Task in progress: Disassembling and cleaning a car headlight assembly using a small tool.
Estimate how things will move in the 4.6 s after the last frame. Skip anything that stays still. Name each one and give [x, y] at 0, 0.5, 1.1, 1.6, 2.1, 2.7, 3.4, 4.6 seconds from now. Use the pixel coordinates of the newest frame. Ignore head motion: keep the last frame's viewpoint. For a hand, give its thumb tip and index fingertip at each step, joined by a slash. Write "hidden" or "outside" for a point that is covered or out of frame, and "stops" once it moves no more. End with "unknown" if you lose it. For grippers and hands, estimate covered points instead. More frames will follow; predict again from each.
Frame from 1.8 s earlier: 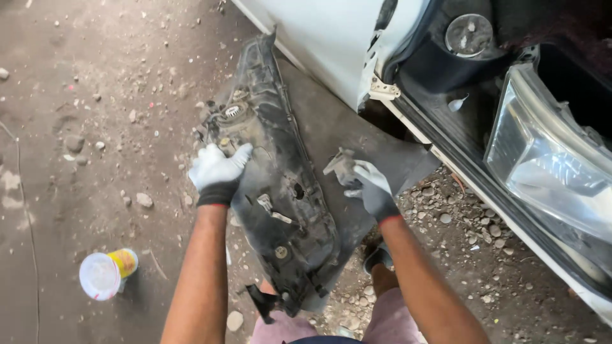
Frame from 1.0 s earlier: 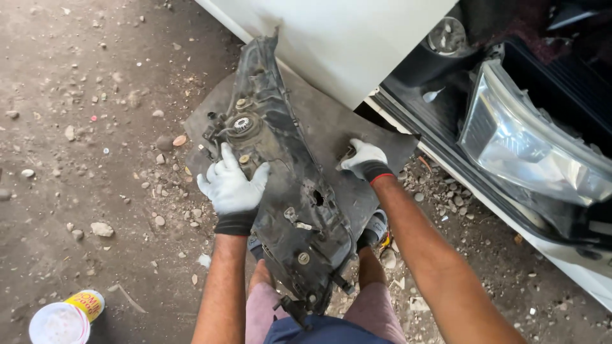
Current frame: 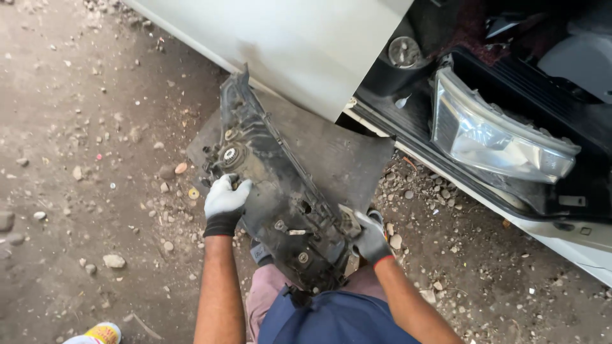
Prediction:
black headlight housing: [271, 193] [274, 184] [273, 177] [263, 177] [263, 177] [263, 177] [263, 177] [268, 180]
grey plastic mounting bracket: [349, 222] [363, 224] [358, 200] [366, 196] [368, 207] [326, 201] [321, 177] [314, 155]
left hand: [250, 184]/[235, 180] [240, 179]/[236, 178] [251, 152]/[240, 145] [329, 276]/[317, 262] [382, 323]/[380, 317] [305, 214]/[300, 186] [313, 161]/[320, 151] [268, 155]/[257, 140]
right hand: [359, 214]/[350, 209] [371, 218]/[356, 211] [370, 196]/[364, 192] [388, 190]/[382, 183] [387, 199]/[375, 187] [345, 201]/[339, 181] [334, 180]/[331, 169] [324, 164]/[326, 159]

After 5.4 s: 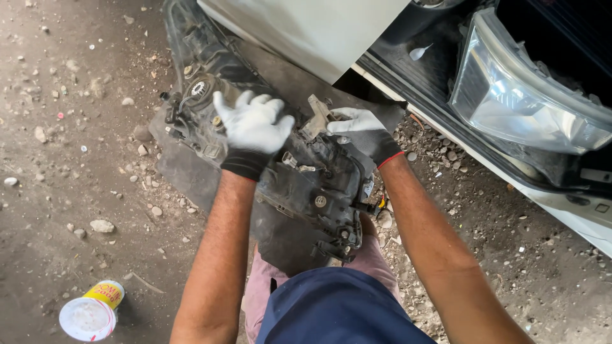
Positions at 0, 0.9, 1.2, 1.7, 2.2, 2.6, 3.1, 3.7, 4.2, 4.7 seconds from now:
grey plastic mounting bracket: [317, 118] [316, 113] [314, 113] [313, 111] [312, 113] [310, 117] [308, 108] [316, 109] [311, 121] [312, 111]
small white glue bottle with thin nozzle: [418, 54] [418, 54] [418, 54] [418, 54] [418, 54] [418, 54] [418, 54] [425, 48] [402, 130] [336, 179]
left hand: [290, 120]/[278, 108] [307, 121]/[298, 118] [305, 123]/[298, 118] [305, 121]/[296, 114] [303, 121]/[295, 116] [300, 124]/[292, 119] [297, 117]/[292, 119] [304, 119]/[299, 121] [298, 128]/[291, 127] [298, 120]/[292, 120]
right hand: [330, 128]/[327, 118] [327, 125]/[323, 111] [331, 123]/[323, 107] [327, 119]/[322, 104] [327, 122]/[323, 105] [385, 126]/[384, 119] [413, 63]/[426, 48] [423, 53]/[422, 56] [397, 139]/[390, 131] [336, 188]/[337, 177]

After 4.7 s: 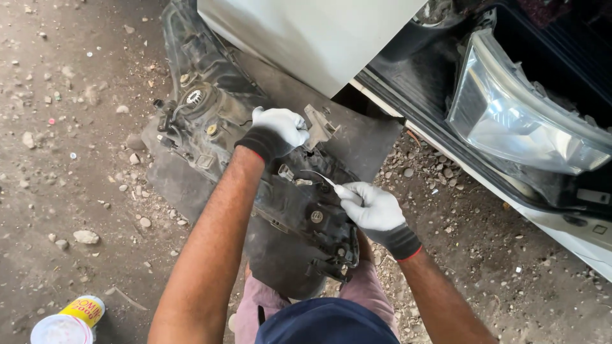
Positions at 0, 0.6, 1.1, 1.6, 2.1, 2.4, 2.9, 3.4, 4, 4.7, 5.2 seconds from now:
small white glue bottle with thin nozzle: [345, 193] [358, 183] [361, 181] [363, 182] [358, 183] [366, 181] [362, 188] [356, 195] [357, 186] [339, 174] [321, 169]
right hand: [344, 201]/[344, 191] [353, 193]/[355, 182] [360, 192]/[359, 178] [361, 192]/[360, 178] [355, 194]/[356, 178] [361, 190]/[362, 176] [358, 199]/[360, 185] [354, 205]/[356, 190] [352, 195]/[357, 184] [345, 182]/[343, 164] [328, 177]/[327, 155]

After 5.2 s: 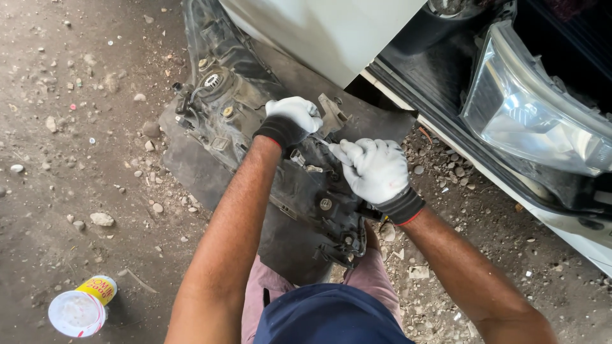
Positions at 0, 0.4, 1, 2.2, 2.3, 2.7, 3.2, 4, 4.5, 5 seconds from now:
small white glue bottle with thin nozzle: [339, 153] [340, 153] [344, 156] [368, 155] [369, 155] [369, 152] [363, 156] [343, 153] [341, 152] [409, 168]
right hand: [345, 163]/[345, 141] [346, 164]/[345, 142] [347, 166]/[348, 147] [366, 161]/[366, 150] [366, 160]/[367, 149] [367, 156]/[365, 147] [363, 162]/[367, 151] [344, 158]/[348, 144] [340, 156]/[344, 145] [397, 177]/[393, 166]

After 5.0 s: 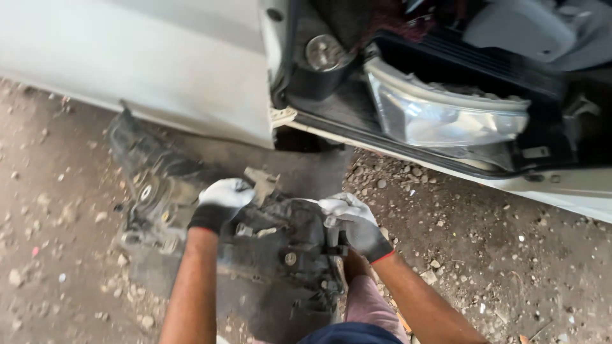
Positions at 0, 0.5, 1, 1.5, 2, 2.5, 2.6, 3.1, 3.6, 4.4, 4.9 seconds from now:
grey plastic mounting bracket: [261, 183] [267, 183] [266, 188] [263, 181] [259, 179] [257, 178] [259, 178] [262, 170] [263, 164] [265, 186] [265, 186]
small white glue bottle with thin nozzle: [331, 204] [370, 153] [361, 128] [328, 218] [307, 188] [303, 189] [313, 191] stops
round metal lid with grey powder: [324, 53] [324, 53] [324, 53] [324, 53] [324, 53] [324, 53] [324, 53] [324, 53] [341, 50] [330, 159] [292, 214]
left hand: [254, 193]/[251, 193] [253, 196]/[249, 196] [250, 209]/[248, 208] [258, 189]/[253, 190] [255, 189]/[248, 191] [254, 190]/[248, 190] [254, 190]/[249, 191] [256, 191]/[253, 195] [261, 187]/[255, 188] [255, 179]/[256, 181] [252, 214]/[253, 204]
right hand: [335, 211]/[330, 202] [372, 162]/[369, 152] [362, 143]/[361, 133] [335, 227]/[332, 210] [311, 191]/[305, 183] [314, 194]/[306, 178] [319, 190]/[313, 173] [340, 65]/[338, 79] [345, 64]/[341, 71] [347, 162]/[356, 177] [313, 217]/[321, 230]

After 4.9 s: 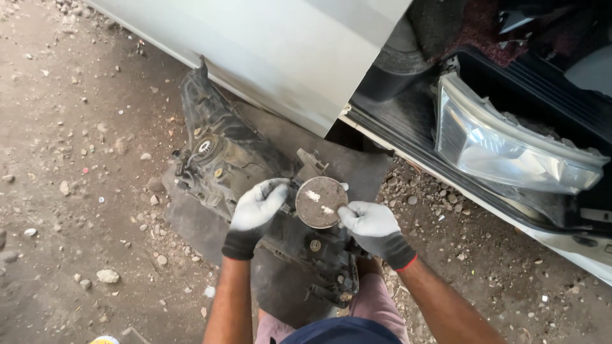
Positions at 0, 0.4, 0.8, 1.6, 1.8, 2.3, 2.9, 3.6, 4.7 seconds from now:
round metal lid with grey powder: [321, 203] [299, 239] [292, 246] [291, 249] [289, 239] [283, 238] [285, 238] [286, 239] [300, 248]
left hand: [284, 192]/[286, 183] [281, 240]/[288, 231] [284, 238]/[291, 231] [285, 243]/[292, 235] [286, 235]/[291, 228] [280, 235]/[286, 228] [284, 235]/[291, 228] [286, 236]/[293, 229] [296, 237]/[304, 231]
right hand: [340, 211]/[344, 226] [326, 244]/[335, 252] [322, 250]/[317, 224] [318, 239]/[324, 235] [317, 227]/[318, 221] [312, 181]/[315, 177] [309, 179]/[311, 176] [308, 176]/[308, 172] [325, 239]/[325, 228]

